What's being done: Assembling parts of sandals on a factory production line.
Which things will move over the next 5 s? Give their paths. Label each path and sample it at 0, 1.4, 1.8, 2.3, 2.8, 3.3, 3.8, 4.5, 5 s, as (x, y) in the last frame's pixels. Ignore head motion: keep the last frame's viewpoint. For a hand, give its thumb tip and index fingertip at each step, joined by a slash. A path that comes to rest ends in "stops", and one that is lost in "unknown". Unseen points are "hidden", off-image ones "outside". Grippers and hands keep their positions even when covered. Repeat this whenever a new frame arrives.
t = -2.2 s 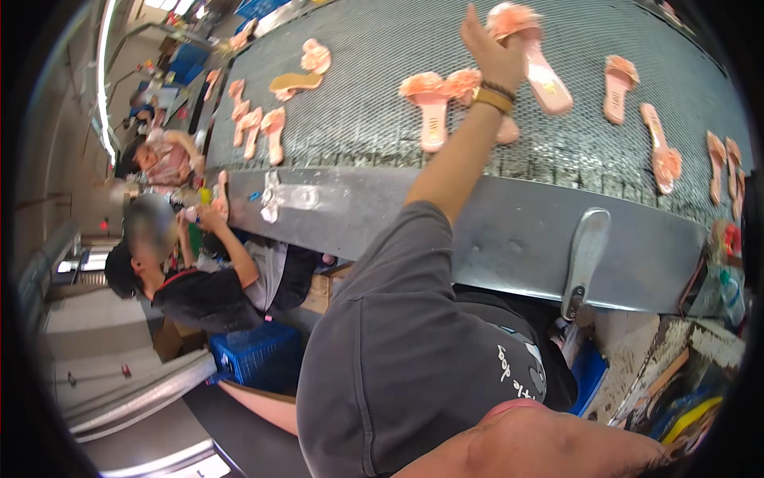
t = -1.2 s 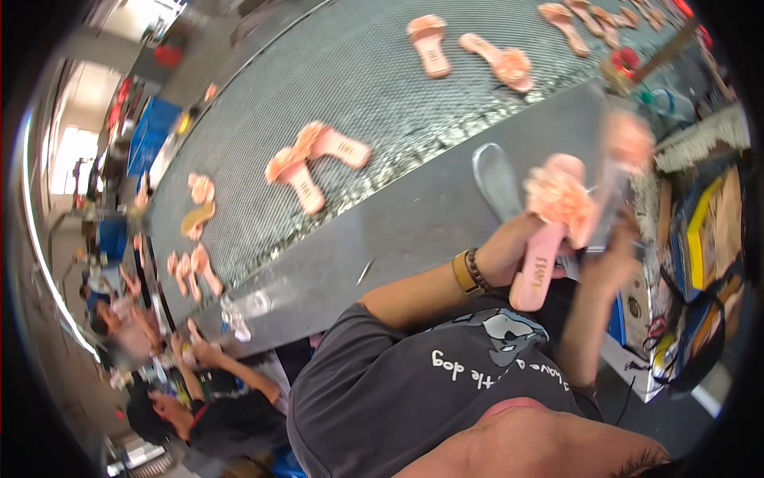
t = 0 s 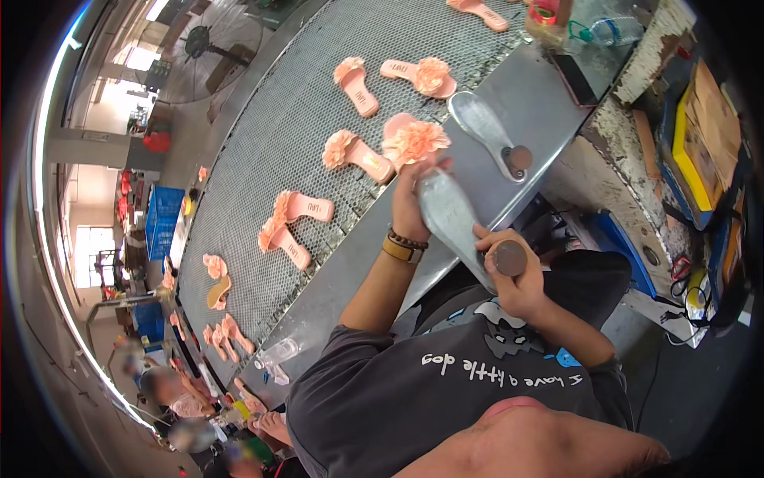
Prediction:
pink flower sandal: (414, 153) (711, 127) (715, 144) (716, 126) (670, 121) (410, 157) stops
pink flower sandal: (356, 86) (352, 93) (343, 95) (394, 117) (516, 182) (406, 175) (611, 138) (712, 113) hidden
metal shoe last: (460, 227) (714, 136) (723, 148) (720, 137) (668, 138) (446, 214) (590, 191) (715, 132) (720, 122)
left hand: (416, 168)/(437, 158) (353, 108)/(334, 102) (351, 114)/(329, 116) (405, 139)/(406, 117) (503, 192)/(518, 185) (403, 197)/(426, 187) (569, 272)/(582, 217) (517, 207)/(529, 201) (588, 99)/(565, 65)
right hand: (487, 255)/(487, 248) (697, 137)/(713, 168) unknown

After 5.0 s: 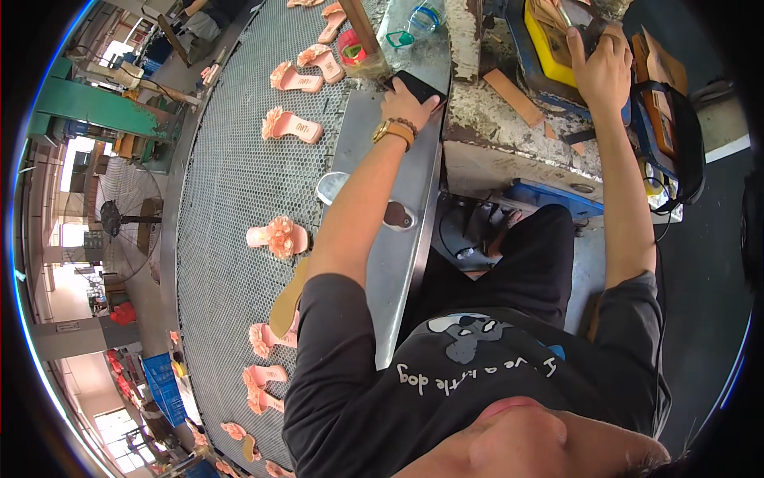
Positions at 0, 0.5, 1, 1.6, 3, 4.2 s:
pink flower sandal: (552, 14) (552, 14) (552, 14) (553, 9) (235, 354) (235, 354)
pink flower sandal: (278, 237) (278, 237) (278, 237) (275, 269) (412, 213) (572, 27)
pink flower sandal: (292, 125) (292, 125) (292, 125) (292, 125) (292, 125) (281, 170)
metal shoe last: (573, 17) (580, 16) (571, 13) (572, 19) (444, 235) (587, 34)
black smartphone: (417, 90) (419, 77) (419, 54) (415, 65) stops
left hand: (436, 102)/(400, 83) (432, 86)/(404, 74) (424, 67)/(419, 45) (266, 259)/(264, 246) (454, 275)/(426, 230) (305, 172)/(292, 161)
right hand: (568, 34)/(602, 36) (573, 31)/(604, 38) (568, 32)/(598, 32) (578, 25)/(599, 23) (461, 279)/(460, 255) (616, 46)/(624, 39)

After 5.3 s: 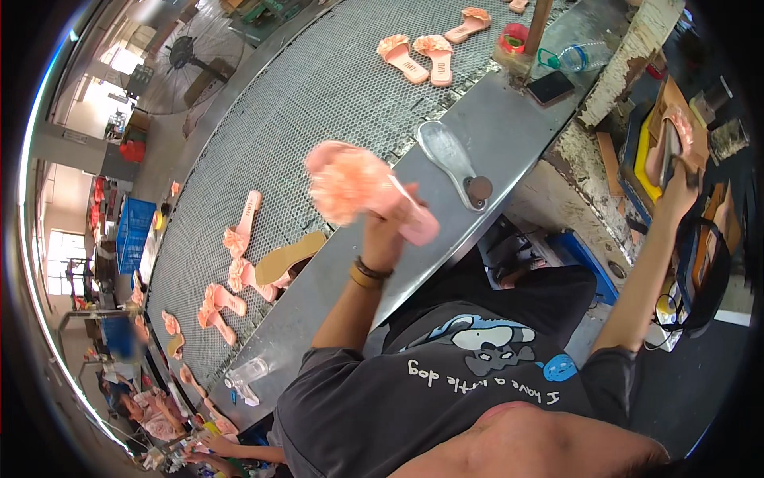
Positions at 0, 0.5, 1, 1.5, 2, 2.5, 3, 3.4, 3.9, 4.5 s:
pink flower sandal: (668, 141) (270, 182) stops
pink flower sandal: (368, 191) (331, 206) (477, 263) (514, 239) (474, 188) (536, 198) (678, 138) (672, 130) (674, 132) (680, 130)
pink flower sandal: (436, 59) (436, 59) (436, 59) (436, 59) (436, 59) (436, 59) (436, 59) (436, 59) (407, 78) (378, 134)
metal shoe last: (671, 153) (412, 218) (418, 204) stops
metal shoe last: (451, 163) (451, 163) (451, 157) (465, 177) (495, 242) (533, 246) (671, 153) (678, 139) stops
left hand: (404, 203)/(406, 186) (340, 201)/(349, 193) (470, 307)/(541, 306) (494, 299)/(552, 318) (486, 216)/(502, 209) (535, 289)/(541, 222) (510, 309)/(538, 299) (490, 222)/(506, 218) (424, 104)/(401, 91) (396, 149)/(409, 139)
right hand: (671, 159)/(678, 155) (437, 240)/(435, 226) (493, 225)/(488, 219) (522, 230)/(517, 230) (520, 282)/(522, 282) (524, 279)/(541, 256) (655, 159)/(666, 190) (666, 148)/(686, 171) (691, 159)/(699, 160) (681, 145)/(689, 149)

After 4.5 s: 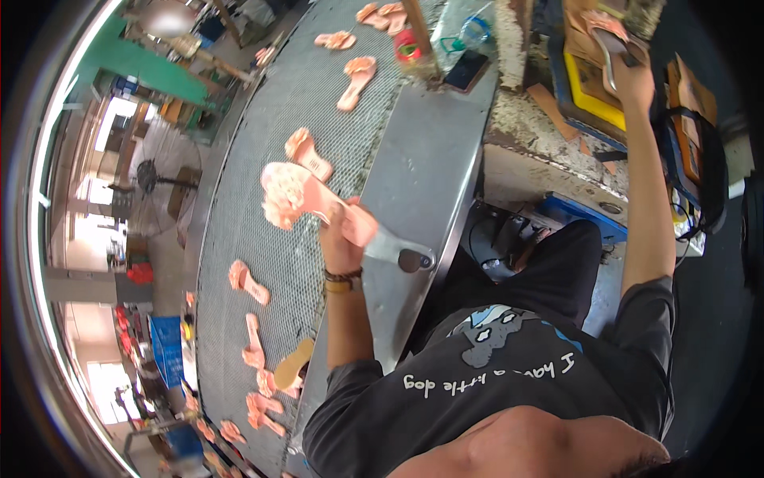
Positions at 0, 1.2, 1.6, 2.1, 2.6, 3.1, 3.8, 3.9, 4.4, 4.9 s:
pink flower sandal: (603, 38) (267, 308) stops
pink flower sandal: (309, 153) (309, 153) (309, 153) (290, 177) (294, 206) (347, 220) (323, 270) (330, 280) (348, 281) (389, 207)
pink flower sandal: (316, 203) (569, 75) (605, 56) (586, 53) (606, 68) (609, 38) (337, 237) stops
metal shoe last: (394, 250) (394, 250) (394, 250) (394, 250) (394, 250) (394, 250) (394, 250) (394, 250) (391, 278) (437, 263)
metal shoe last: (611, 54) (577, 119) (612, 76) (603, 61) (611, 67) (617, 53) (407, 192) stops
left hand: (339, 208)/(350, 192) (523, 322)/(546, 255) (443, 276)/(457, 251) (325, 191)/(306, 181) (305, 227)/(283, 222) (350, 240)/(358, 214) (317, 274)/(321, 257) (326, 285)/(325, 271) (349, 284)/(348, 270) (409, 243)/(407, 217)
right hand: (614, 53)/(625, 52) (575, 162)/(578, 159) (598, 94)/(630, 114) (594, 65)/(622, 78) (620, 48)/(632, 47) (621, 42)/(634, 43) (431, 214)/(431, 193) (433, 216)/(435, 186) (412, 284)/(414, 272) (472, 323)/(475, 300)

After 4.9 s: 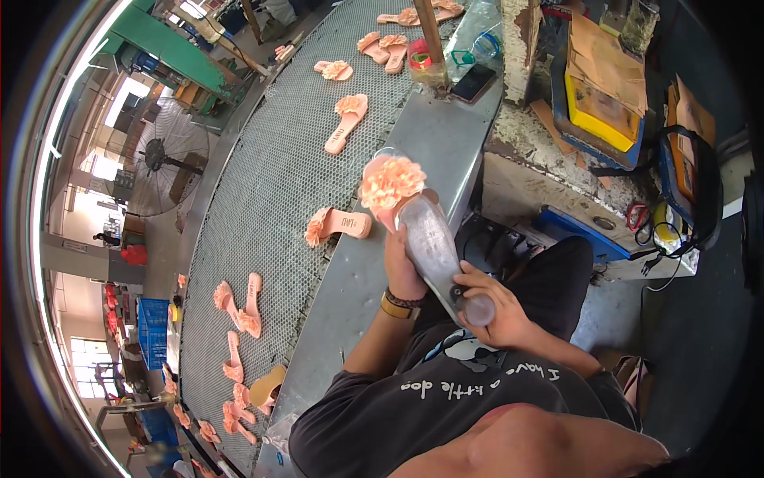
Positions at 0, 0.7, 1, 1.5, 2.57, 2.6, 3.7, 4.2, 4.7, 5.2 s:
pink flower sandal: (392, 195) (477, 212) (582, 88) (607, 55) (610, 49) (610, 48) (244, 217) stops
pink flower sandal: (346, 123) (346, 123) (346, 123) (346, 123) (342, 141) (342, 141) (282, 251) (282, 274) (322, 243) (390, 209)
metal shoe last: (432, 251) (492, 252) (590, 141) (616, 75) (620, 68) (620, 67) (392, 253) (387, 242) stops
metal shoe last: (409, 182) (409, 182) (409, 182) (409, 182) (409, 182) (409, 182) (409, 182) (409, 182) (417, 218) (423, 238)
left hand: (407, 232)/(408, 209) (497, 286)/(483, 223) (470, 268)/(481, 245) (422, 250)/(426, 240) (355, 162)/(334, 157) (354, 164)/(334, 160) (293, 250)/(297, 229) (312, 284)/(340, 276) (320, 248)/(346, 224) (400, 238)/(433, 214)
right hand: (461, 316)/(466, 292) (485, 307)/(506, 265) (582, 171)/(589, 173) (601, 92)/(629, 108) (618, 61)/(641, 67) (619, 60)/(642, 66) (425, 276)/(421, 265) (441, 234)/(437, 211) (447, 221)/(444, 223) (448, 262)/(453, 246)

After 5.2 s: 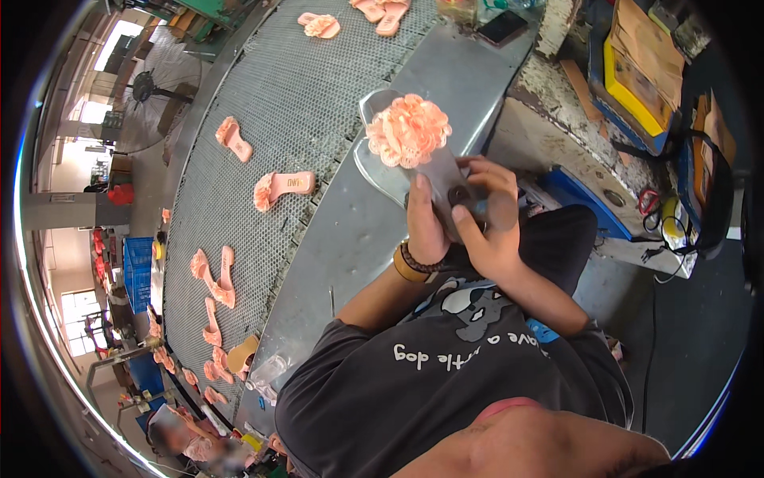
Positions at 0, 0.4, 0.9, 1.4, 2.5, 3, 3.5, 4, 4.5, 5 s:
pink flower sandal: (408, 137) (441, 138) (428, 142) (463, 145) (641, 34) (654, 12) (654, 12) (654, 12) (654, 12) (650, 36)
pink flower sandal: (392, 14) (392, 14) (392, 14) (392, 14) (392, 14) (365, 35) (363, 52) (352, 113) (360, 118) (301, 92)
metal shoe last: (439, 177) (466, 171) (452, 173) (481, 187) (653, 65) (661, 64) (667, 72) (663, 58) (658, 54) (658, 72)
left hand: (411, 174)/(449, 152) (433, 151)/(473, 144) (429, 167)/(459, 155) (476, 199)/(472, 161) (455, 196)/(470, 192) (361, 49)/(338, 42) (356, 63)/(342, 57) (337, 136)/(333, 107) (388, 127)/(377, 115) (268, 141)/(269, 125)
right hand: (463, 207)/(471, 190) (494, 184)/(490, 167) (477, 200)/(479, 191) (477, 234)/(498, 198) (639, 74)/(666, 100) (688, 82)/(697, 82) (665, 60)/(688, 76) (666, 59)/(687, 76) (664, 57)/(683, 72) (663, 71)/(667, 79)

